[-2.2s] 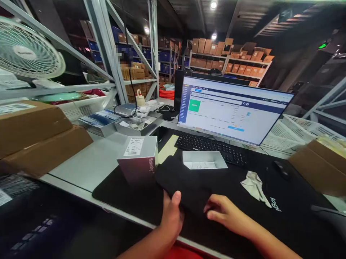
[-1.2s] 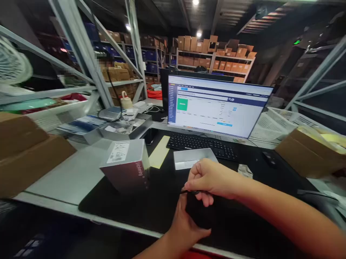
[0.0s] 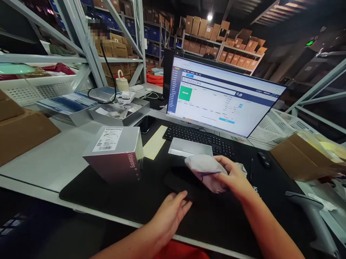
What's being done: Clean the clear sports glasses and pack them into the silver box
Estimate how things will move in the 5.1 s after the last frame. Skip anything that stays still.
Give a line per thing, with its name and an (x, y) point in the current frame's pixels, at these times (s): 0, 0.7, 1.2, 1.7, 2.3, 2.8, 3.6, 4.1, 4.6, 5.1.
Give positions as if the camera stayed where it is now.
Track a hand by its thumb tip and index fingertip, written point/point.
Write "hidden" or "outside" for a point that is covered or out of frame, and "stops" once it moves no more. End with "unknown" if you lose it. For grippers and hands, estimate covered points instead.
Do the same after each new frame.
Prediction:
black zip glasses case: (185, 185) (186, 197) (186, 197) hidden hidden hidden hidden hidden hidden hidden
grey drawstring pouch: (207, 171) (190, 178) (192, 181) (188, 182) (183, 180) (184, 177) (183, 184) (184, 174) (193, 174) (208, 185)
clear sports glasses: hidden hidden hidden hidden hidden hidden hidden (187, 163) (196, 174) (210, 170)
left hand: (186, 194)/(184, 196) (180, 192)/(187, 165) (174, 190)/(186, 169) (165, 190)/(176, 172) (167, 194)/(170, 168) (171, 188)/(175, 160) (192, 182)/(181, 166) (192, 188)/(173, 153) (179, 179)/(189, 158) (192, 190)/(214, 170)
right hand: (213, 175)/(210, 163) (202, 185)/(191, 165) (200, 193)/(192, 167) (213, 189)/(203, 168) (209, 188)/(200, 167) (206, 180)/(210, 167) (207, 159)/(199, 162) (203, 174)/(198, 178) (209, 187)/(204, 185) (221, 184)/(217, 185)

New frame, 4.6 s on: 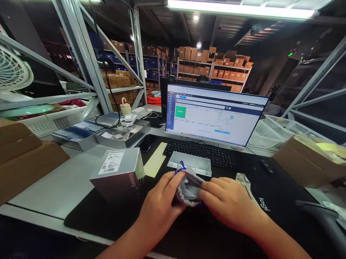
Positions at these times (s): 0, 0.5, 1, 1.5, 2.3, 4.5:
grey drawstring pouch: (189, 187) (204, 197) (201, 172) (179, 172) (187, 176) hidden
clear sports glasses: (191, 187) (205, 182) (217, 178) (228, 175) (228, 182) (198, 174)
left hand: (177, 194)/(183, 173) (191, 204)/(207, 182) (181, 162)/(184, 165) (172, 167)/(167, 164) (208, 182)/(206, 156) (199, 190)/(191, 161)
right hand: (204, 199)/(200, 198) (215, 195)/(212, 197) (227, 174)/(220, 176) (249, 174)/(248, 170) (248, 181)/(249, 177) unknown

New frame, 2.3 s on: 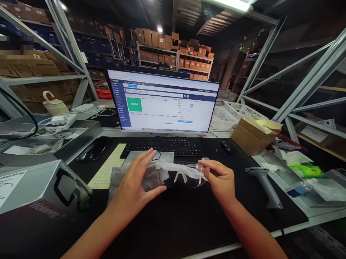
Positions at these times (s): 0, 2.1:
clear sports glasses: (181, 175) (145, 176)
left hand: (163, 180)/(156, 153) (144, 195)/(139, 162)

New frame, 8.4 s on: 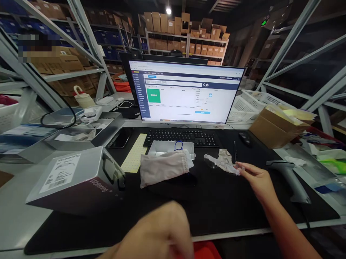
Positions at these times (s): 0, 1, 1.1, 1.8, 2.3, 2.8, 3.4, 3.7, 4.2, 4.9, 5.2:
grey drawstring pouch: (165, 167) (160, 187) (159, 185) (159, 187) (159, 187) (159, 187) (159, 187) (159, 187) (159, 187) (159, 187) hidden
clear sports glasses: (222, 165) (213, 175) (211, 171) (207, 167) stops
black computer mouse: (245, 138) (245, 138) (245, 138) (245, 138) (243, 136) (238, 139) stops
right hand: (237, 168)/(236, 163) (228, 177)/(223, 175) (226, 171)/(220, 169) (238, 155)/(234, 151) (241, 134)/(242, 130) (236, 140)/(237, 134) (235, 139)/(236, 134) (236, 139)/(236, 135) (235, 139)/(236, 135) (236, 138)/(237, 135) (237, 138)/(238, 135)

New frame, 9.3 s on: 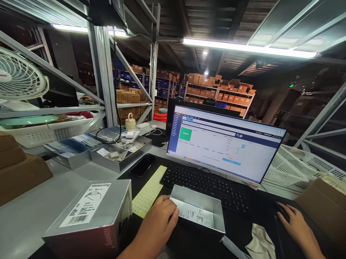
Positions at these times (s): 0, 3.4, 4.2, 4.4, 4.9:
black computer mouse: (283, 210) (291, 211) stops

